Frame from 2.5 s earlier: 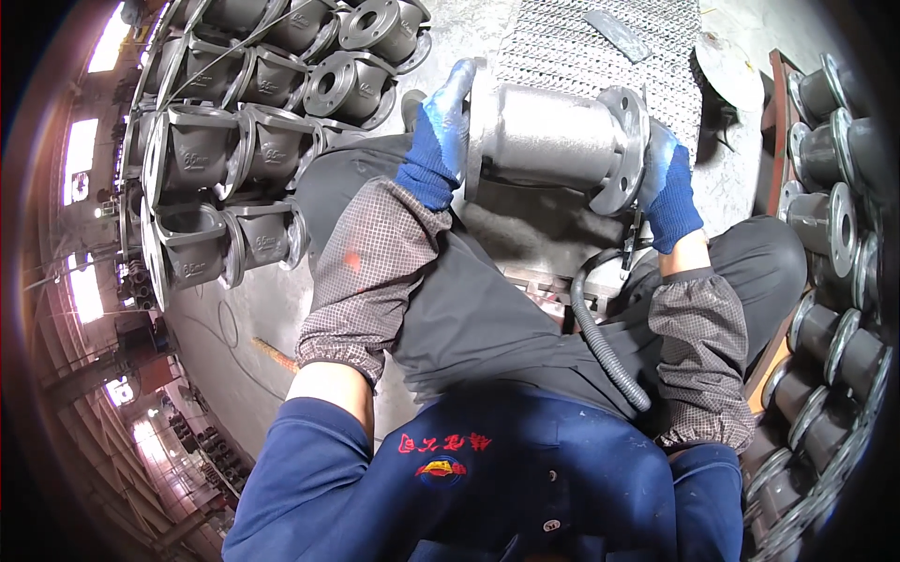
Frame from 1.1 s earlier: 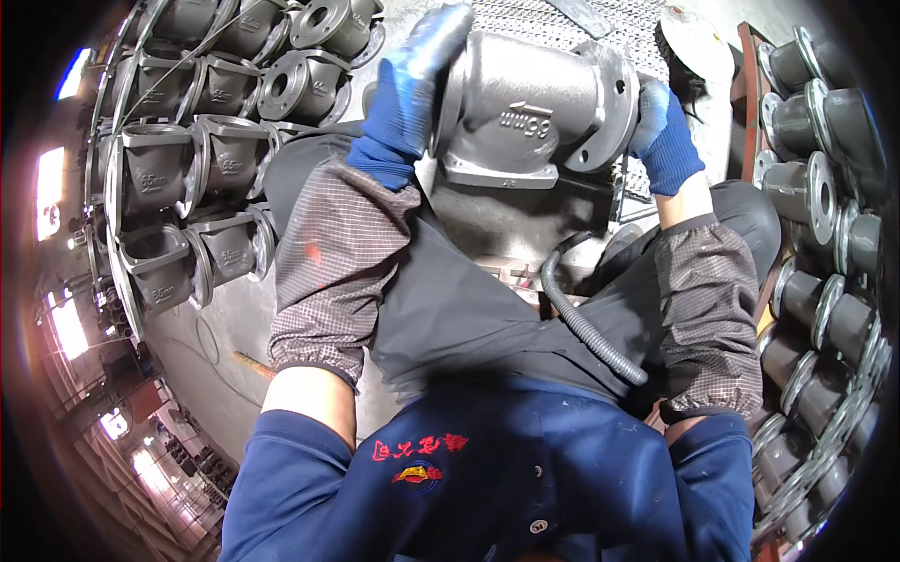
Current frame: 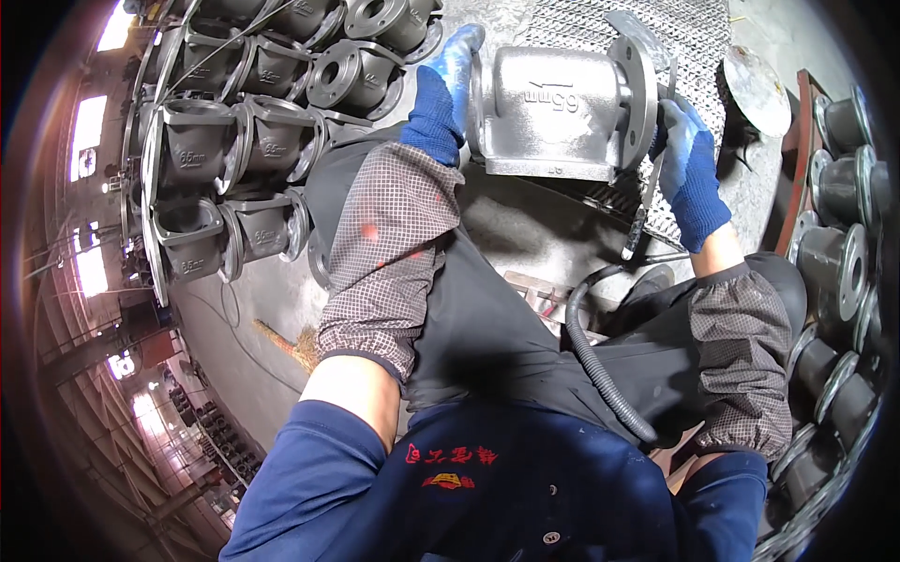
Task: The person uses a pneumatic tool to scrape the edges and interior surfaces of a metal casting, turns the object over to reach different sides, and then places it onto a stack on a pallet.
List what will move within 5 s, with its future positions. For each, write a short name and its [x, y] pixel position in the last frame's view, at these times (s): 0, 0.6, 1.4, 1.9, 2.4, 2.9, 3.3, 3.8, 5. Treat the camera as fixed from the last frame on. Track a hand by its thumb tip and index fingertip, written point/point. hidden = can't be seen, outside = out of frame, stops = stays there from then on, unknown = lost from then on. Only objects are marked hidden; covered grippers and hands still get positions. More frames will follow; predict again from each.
gray flanged metal valve casting: [557, 110] [636, 141] [600, 176] [560, 154] [571, 153] [568, 148] [602, 156] [635, 152] [590, 147]
long thin metal scraping tool: [648, 190] [739, 179] [699, 194] [667, 156] [739, 94] [676, 135] [737, 179] [748, 171] [613, 258]
left hand: [482, 21]/[498, 24] [659, 158]/[672, 82] [526, 99]/[552, 97] [488, 92]/[491, 53] [517, 77]/[532, 68] [560, 128]/[572, 95] [486, 98]/[496, 88] [542, 92]/[557, 105] [550, 110]/[527, 54]
right hand: [671, 101]/[650, 97] [746, 112]/[728, 91] [689, 144]/[681, 109] [664, 103]/[653, 93] [715, 111]/[703, 82] [649, 157]/[655, 119] [712, 190]/[708, 164] [723, 180]/[720, 157] [649, 207]/[634, 194]

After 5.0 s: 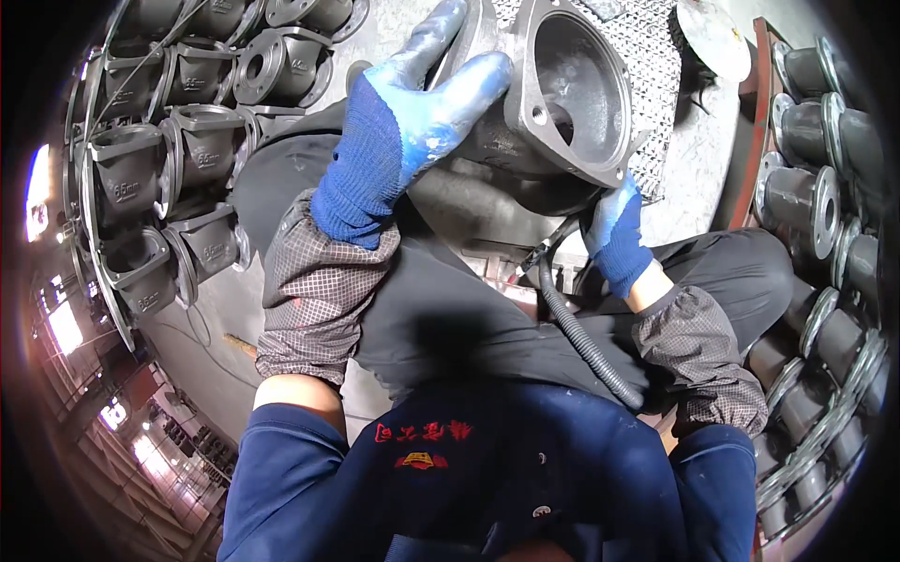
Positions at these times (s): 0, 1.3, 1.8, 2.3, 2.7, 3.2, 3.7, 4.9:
gray flanged metal valve casting: [541, 105] [482, 87] [516, 62] [507, 50] [488, 46] [483, 59] [483, 56] [504, 67]
long thin metal scraping tool: [577, 218] [578, 146] [620, 104] [613, 111] [596, 111] [603, 117] [603, 97] [605, 151]
left hand: [495, 69]/[464, 12] [385, 73]/[392, 34] [466, 46]/outside [441, 33]/outside [410, 45]/[411, 5] [389, 61]/[406, 55] [371, 26]/[397, 18] [401, 14]/outside
right hand: [610, 161]/[592, 149] [589, 76]/[561, 81] [609, 78]/[590, 71] [604, 100]/[586, 86] [576, 105]/[566, 96] [587, 109]/[577, 94] [585, 90]/[577, 75] [625, 39]/[592, 32]

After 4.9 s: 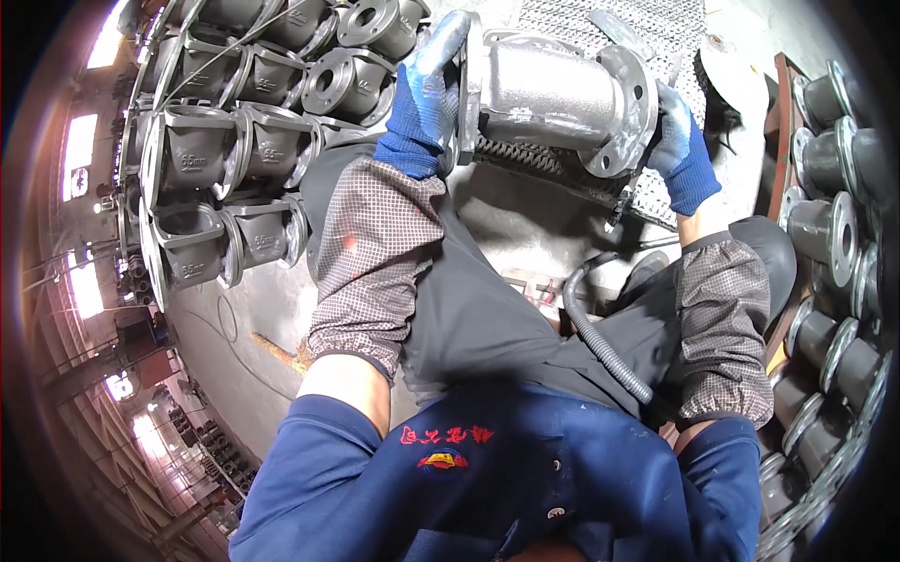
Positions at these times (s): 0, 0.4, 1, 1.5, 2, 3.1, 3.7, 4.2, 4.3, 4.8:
gray flanged metal valve casting: [551, 101] [546, 80] [571, 130] [575, 134] [573, 133] [531, 143] [590, 141] [617, 147] [607, 152] [617, 159]
long thin metal scraping tool: [636, 180] [647, 109] [661, 187] [668, 196] [678, 154] [617, 193] [701, 135] [745, 100] [712, 134] [773, 237]
left hand: [471, 48]/[462, 17] [448, 20]/[464, 18] [496, 51]/[514, 58] [506, 127]/[511, 96] [483, 88]/[506, 90] [447, 76]/[459, 63] [555, 55]/[548, 36] [614, 49]/[600, 29] [600, 46]/[585, 27] [616, 44]/[599, 26]
right hand: [652, 79]/[625, 74] [633, 97]/[614, 98] [647, 126]/[642, 111] [663, 134]/[650, 138] [669, 129]/[649, 126] [617, 115]/[604, 122] [685, 129]/[658, 121] [752, 117]/[739, 108] [733, 153]/[725, 133] [701, 182]/[693, 169]

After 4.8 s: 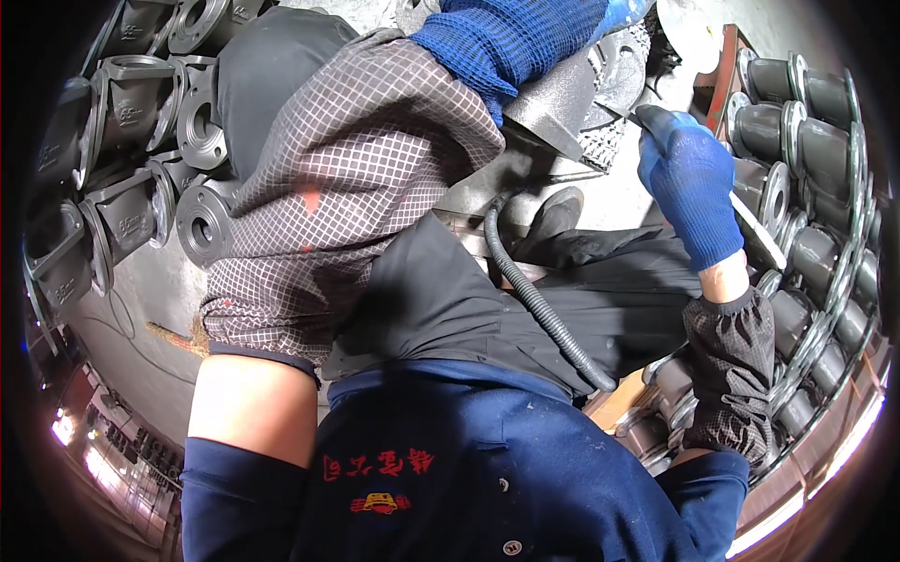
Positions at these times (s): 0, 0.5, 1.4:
long thin metal scraping tool: [731, 204] [734, 203] [707, 95]
right hand: [655, 130]/[646, 114] [655, 142]/[653, 129] [723, 126]/[717, 91]

